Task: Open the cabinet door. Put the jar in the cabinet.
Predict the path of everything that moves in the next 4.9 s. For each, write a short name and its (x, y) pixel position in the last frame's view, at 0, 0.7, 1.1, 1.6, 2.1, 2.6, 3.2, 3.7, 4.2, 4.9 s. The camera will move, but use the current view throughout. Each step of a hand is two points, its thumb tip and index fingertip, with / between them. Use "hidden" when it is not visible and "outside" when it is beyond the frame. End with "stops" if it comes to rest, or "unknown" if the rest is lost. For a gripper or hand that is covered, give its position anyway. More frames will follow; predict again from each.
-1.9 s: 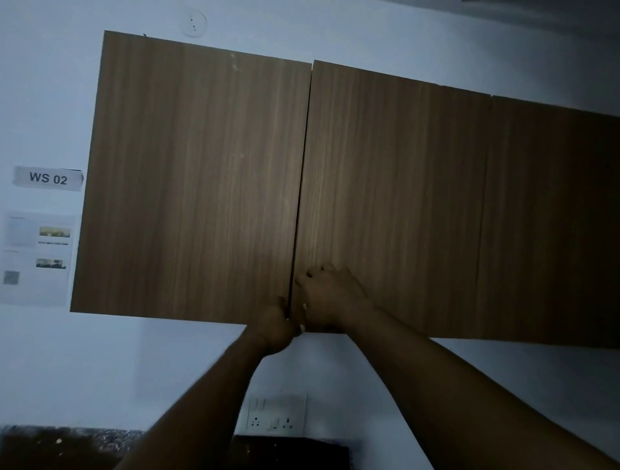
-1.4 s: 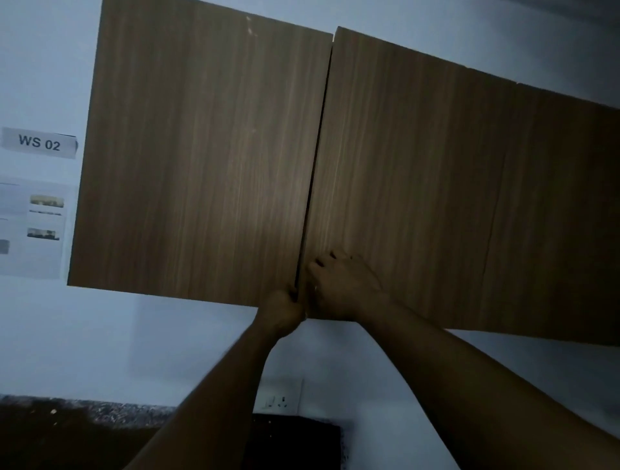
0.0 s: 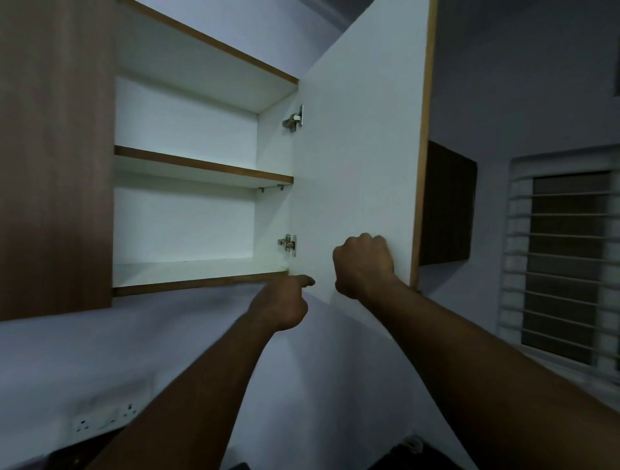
wooden cabinet door: (360, 160) (388, 168) (315, 203) stops
wooden cabinet door: (56, 155) (56, 155) (56, 155) outside outside outside outside hidden hidden hidden
left hand: (293, 301)/(311, 278) (318, 290)/(329, 263) (223, 291)/(228, 279) (120, 293)/(116, 275) (131, 281)/(113, 270) (78, 241)/(21, 239) unknown
right hand: (347, 266)/(352, 268) (364, 272)/(367, 272) (271, 283)/(275, 277) (166, 295)/(168, 292) (151, 294)/(144, 292) outside unknown

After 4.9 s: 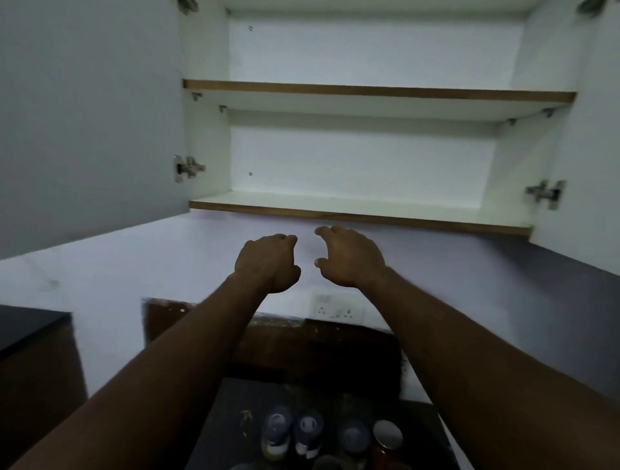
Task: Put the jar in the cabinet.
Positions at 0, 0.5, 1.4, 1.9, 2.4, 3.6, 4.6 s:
steel-lidded glass jar of dark brown spice: hidden outside outside outside outside (465, 206) (495, 197)
left hand: (296, 266)/(292, 240) (361, 314)/(360, 277) (377, 437)/(376, 410) outside/(411, 465) outside (473, 205)/(452, 174) (501, 203)/(483, 189)
right hand: (318, 259)/(318, 226) (380, 301)/(386, 269) (397, 433)/(407, 416) outside outside (453, 223)/(478, 180) (497, 208)/(521, 170)

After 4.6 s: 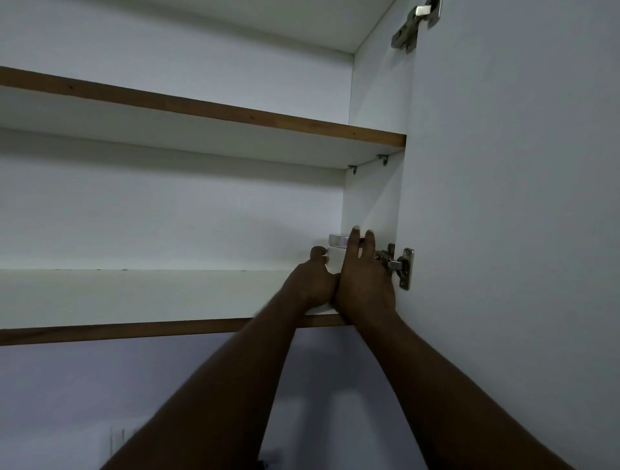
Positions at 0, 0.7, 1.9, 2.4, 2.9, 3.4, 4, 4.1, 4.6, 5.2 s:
steel-lidded glass jar of cinnamon sticks: hidden hidden outside outside (255, 446) (277, 283) (297, 260) (300, 260) (307, 257) (307, 258)
left hand: (344, 270)/(324, 249) (274, 397)/(273, 391) outside outside outside/(226, 421) (277, 296)/(240, 252) (281, 278)/(277, 265) (286, 279)/(279, 262) (292, 277)/(283, 271) (283, 280)/(280, 265)
right hand: (341, 278)/(360, 226) (262, 412)/(274, 375) outside outside outside/(263, 421) (238, 341)/(283, 251) (286, 273)/(312, 249) (296, 269)/(320, 252) (312, 289)/(320, 278) (297, 279)/(318, 271)

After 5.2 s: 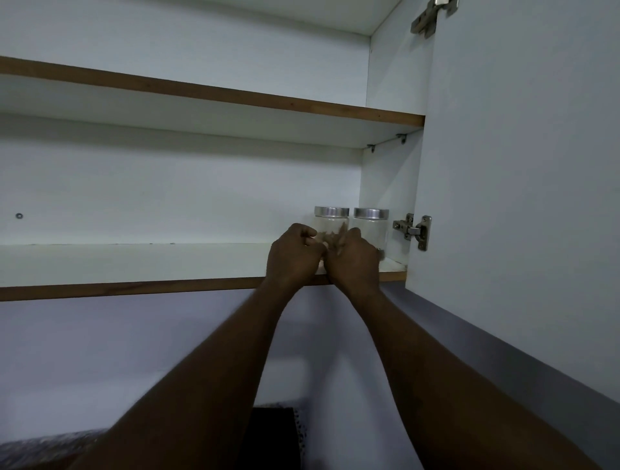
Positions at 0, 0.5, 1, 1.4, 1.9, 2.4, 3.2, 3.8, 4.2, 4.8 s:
steel-lidded glass jar of black spice: outside outside outside outside outside outside (278, 270) (287, 233) (291, 230) (292, 229)
left hand: (320, 245)/(315, 233) (283, 345)/(278, 340) outside outside outside outside (287, 286)/(266, 220) (295, 256)/(263, 210) (290, 244)/(266, 235) (289, 246)/(268, 239)
right hand: (329, 245)/(346, 239) (281, 359)/(279, 344) outside outside outside outside (256, 260)/(292, 228) (278, 237)/(303, 229) (289, 241)/(311, 232) (289, 240)/(310, 244)

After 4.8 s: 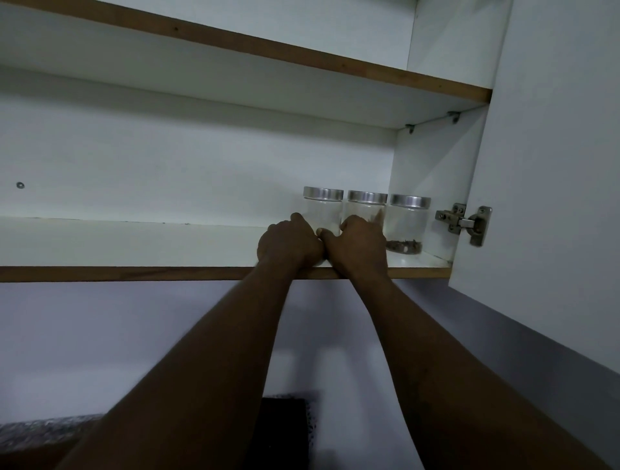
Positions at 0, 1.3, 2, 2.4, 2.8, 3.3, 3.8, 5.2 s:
steel-lidded glass jar of dried leaves: outside outside outside outside outside (173, 302) (255, 214) (272, 214)
left hand: (321, 234)/(296, 225) outside outside outside outside (205, 279)/(173, 240) (258, 212)/(239, 205) (267, 235)/(238, 257)
right hand: (321, 227)/(342, 232) outside outside outside outside (182, 314)/(246, 242) (246, 219)/(271, 199) (268, 258)/(265, 259)

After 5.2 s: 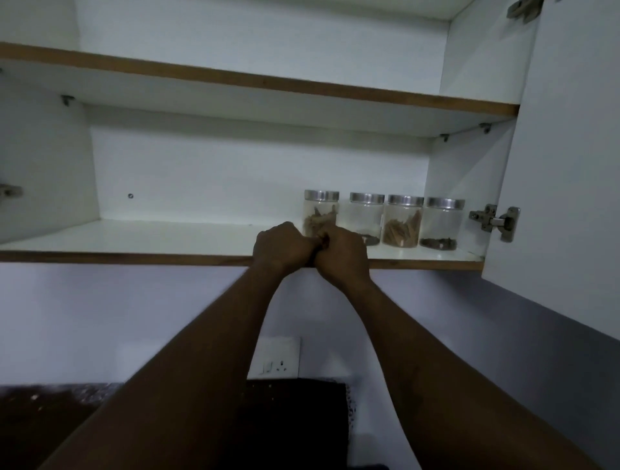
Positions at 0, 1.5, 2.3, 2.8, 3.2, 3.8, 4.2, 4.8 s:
steel-lidded glass jar of green spice: hidden outside outside (218, 248) (256, 221) (269, 213) (272, 214) (265, 244)
left hand: (325, 235)/(300, 253) outside outside/(132, 458) (227, 243)/(196, 217) (264, 215)/(236, 198) (281, 214)/(254, 223) (283, 224)/(246, 219) (282, 424)/(270, 420)
right hand: (323, 253)/(322, 254) outside outside/(170, 443) (212, 266)/(247, 203) (252, 228)/(284, 196) (274, 224)/(288, 222) (282, 233)/(292, 224) (274, 425)/(278, 423)

